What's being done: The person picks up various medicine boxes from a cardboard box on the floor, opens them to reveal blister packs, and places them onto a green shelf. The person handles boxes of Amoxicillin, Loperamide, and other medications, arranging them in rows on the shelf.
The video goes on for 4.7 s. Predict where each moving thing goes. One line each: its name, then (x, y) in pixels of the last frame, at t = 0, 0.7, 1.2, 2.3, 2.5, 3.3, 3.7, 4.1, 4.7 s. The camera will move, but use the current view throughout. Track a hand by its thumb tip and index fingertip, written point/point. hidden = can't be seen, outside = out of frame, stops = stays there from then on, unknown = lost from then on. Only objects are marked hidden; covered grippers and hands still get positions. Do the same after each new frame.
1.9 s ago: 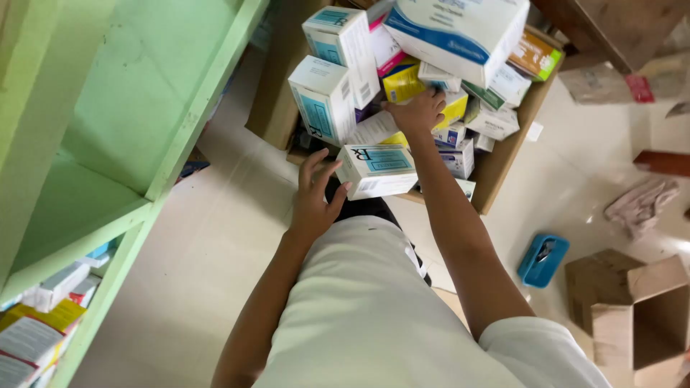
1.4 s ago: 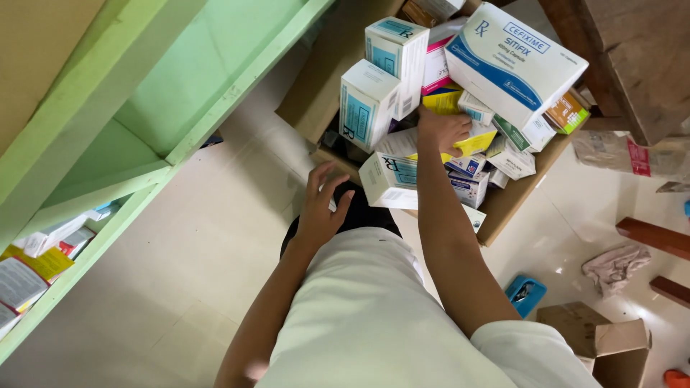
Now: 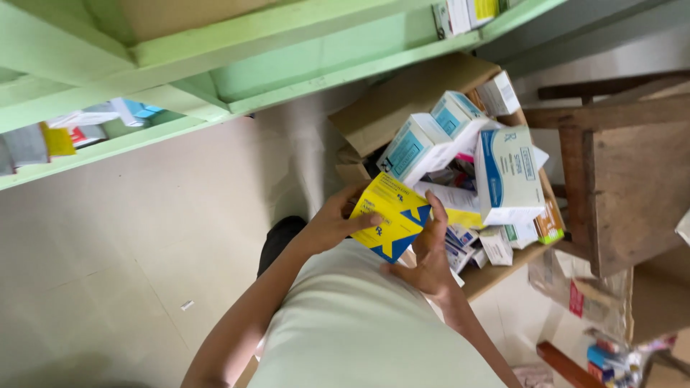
yellow and blue Amoxicillin box: (389, 217) (346, 236) (327, 236) (321, 239) (313, 243) (304, 206) (296, 218) (264, 243) (260, 260)
left hand: (379, 220)/(375, 185) (323, 256)/(325, 226) (305, 253)/(328, 223) (280, 247)/(295, 207) (265, 233)/(270, 196) (305, 231)/(256, 147) (281, 230)/(246, 152) (233, 262)/(208, 163) (219, 285)/(205, 175)
right hand: (386, 254)/(430, 198) (352, 264)/(367, 204) (337, 257)/(335, 198) (336, 268)/(337, 187) (342, 272)/(335, 187) (309, 249)/(316, 171) (284, 262)/(292, 179) (332, 276)/(303, 197) (327, 291)/(300, 222)

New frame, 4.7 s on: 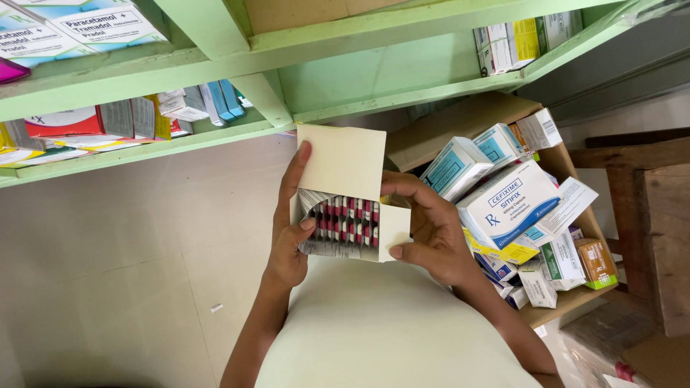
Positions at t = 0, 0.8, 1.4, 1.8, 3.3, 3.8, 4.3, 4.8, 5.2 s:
yellow and blue Amoxicillin box: (344, 216) (358, 216) (366, 206) (371, 202) (352, 192) (447, 101) outside outside outside
left hand: (317, 223)/(309, 146) (338, 225)/(318, 151) (348, 212)/(329, 148) (350, 200)/(346, 154) (332, 207)/(335, 172) (428, 127)/(397, 63) outside outside outside
right hand: (394, 253)/(379, 189) (417, 213)/(377, 182) (393, 220)/(383, 171) (403, 210)/(387, 171) (371, 226)/(357, 219) (396, 184)/(512, 90) outside outside outside

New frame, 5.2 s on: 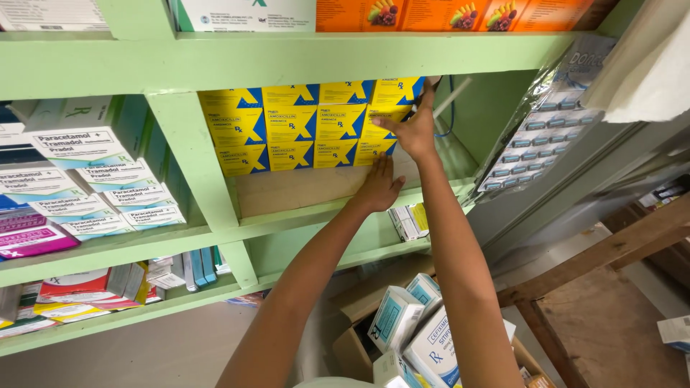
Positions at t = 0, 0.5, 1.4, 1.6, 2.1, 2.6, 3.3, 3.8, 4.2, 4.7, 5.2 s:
yellow and blue Amoxicillin box: (398, 92) (402, 94) hidden hidden hidden hidden hidden hidden (383, 111) stops
long yellow and white Loperamide multipack: outside outside outside outside outside outside outside (507, 350) (395, 305) (352, 276) (296, 288)
left hand: (403, 176)/(389, 156) (409, 178)/(392, 157) (409, 259)/(411, 257) (415, 352)/(415, 345) (389, 369)/(390, 364) outside outside (382, 330)/(419, 294) (372, 371)/(385, 327) (338, 326)/(327, 278) (271, 304)/(305, 278)
right hand: (377, 116)/(435, 74) (386, 124)/(409, 94) (510, 348)/(524, 320) outside outside outside outside (525, 383)/(528, 350) (430, 314)/(415, 275) (384, 289)/(368, 255) (324, 287)/(349, 212)

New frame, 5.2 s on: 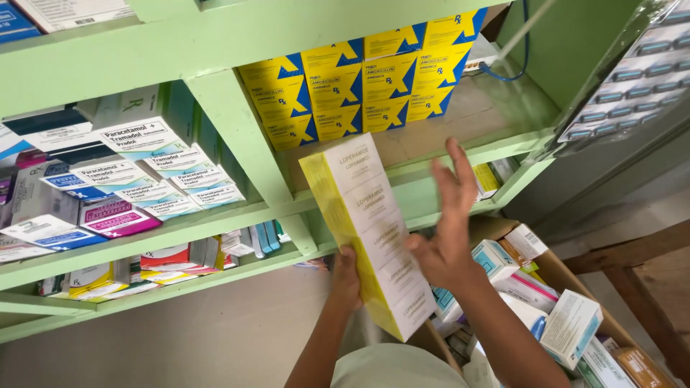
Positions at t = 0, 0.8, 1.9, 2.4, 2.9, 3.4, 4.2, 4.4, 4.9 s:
long yellow and white Loperamide multipack: (369, 237) (345, 254) (403, 285) (376, 264) (382, 252) (401, 241) (463, 216) (477, 165) (506, 132)
left hand: (344, 251)/(371, 229) (307, 255)/(360, 237) (354, 281)/(371, 248) (373, 258)/(357, 238) (396, 261)/(345, 230) (389, 239)/(380, 213) (422, 256)/(387, 209) (420, 231)/(399, 201) (392, 167)/(382, 176)
right hand: (406, 234)/(427, 160) (428, 351)/(387, 288) (436, 318)/(392, 309) (467, 273)/(406, 274) (436, 323)/(427, 279) (463, 288)/(442, 272) (505, 237)/(490, 177) (521, 172)/(494, 127) (525, 127)/(508, 103)

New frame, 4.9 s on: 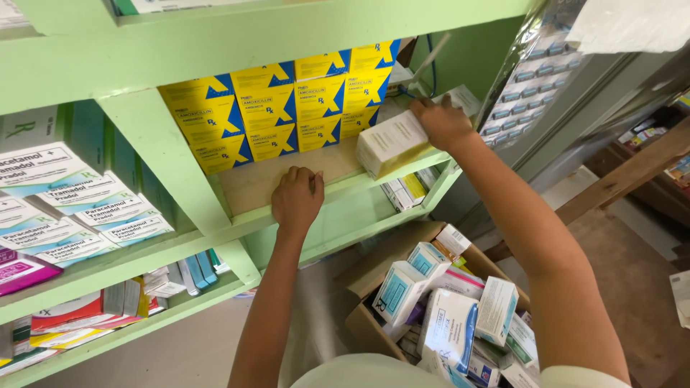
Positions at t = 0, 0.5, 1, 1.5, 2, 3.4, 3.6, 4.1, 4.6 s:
long yellow and white Loperamide multipack: (417, 133) (432, 134) (452, 132) (444, 118) (453, 113) (445, 168) (421, 175) (298, 160) (301, 168)
left hand: (319, 173)/(311, 183) (321, 170)/(312, 181) (322, 170)/(312, 182) (319, 171)/(310, 183) (319, 172)/(312, 183) (316, 174)/(308, 185) (305, 178)/(300, 175) (252, 216)/(248, 217) (288, 227)/(249, 211)
right hand: (431, 127)/(415, 107) (479, 146)/(445, 106) (465, 154)/(472, 115) (451, 131)/(470, 106) (454, 126)/(477, 105) (454, 184)/(464, 133) (434, 195)/(432, 136) (326, 175)/(301, 140) (333, 193)/(335, 160)

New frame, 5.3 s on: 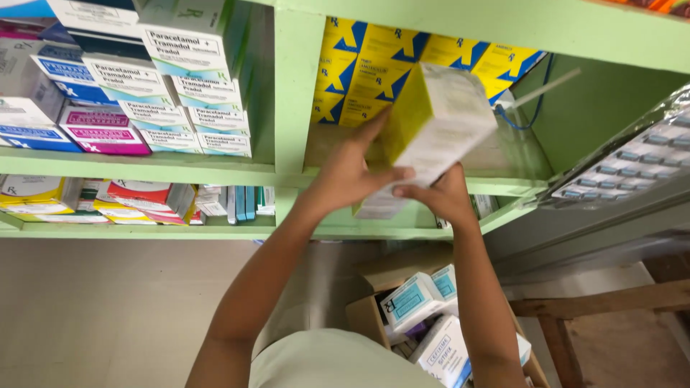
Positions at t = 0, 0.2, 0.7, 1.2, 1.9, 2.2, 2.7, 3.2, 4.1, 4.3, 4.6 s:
long yellow and white Loperamide multipack: (426, 138) (417, 118) (425, 123) (396, 126) (374, 134) (373, 137) (338, 133) (321, 145) stops
white and teal Rx medicine box: (411, 302) (411, 302) (411, 302) (411, 302) (411, 302) (411, 302) (411, 302) (411, 302) (424, 331) (419, 328) (430, 304)
left hand: (410, 176)/(386, 103) (401, 152)/(372, 83) (396, 176)/(374, 100) (345, 148)/(345, 142) (344, 180)/(339, 153) (345, 184)/(345, 163) (344, 186)/(347, 158) (356, 201)/(351, 191) (380, 325)/(384, 312) (383, 321)/(384, 307) (398, 301)/(401, 270)
right hand: (399, 192)/(408, 155) (397, 174)/(404, 138) (398, 191)/(415, 148) (410, 172)/(416, 108) (395, 157)/(408, 110) (419, 168)/(439, 159) (419, 169)/(444, 155) (501, 273)/(528, 266) (407, 331)/(455, 342) (410, 332)/(442, 337) (430, 325)/(450, 311)

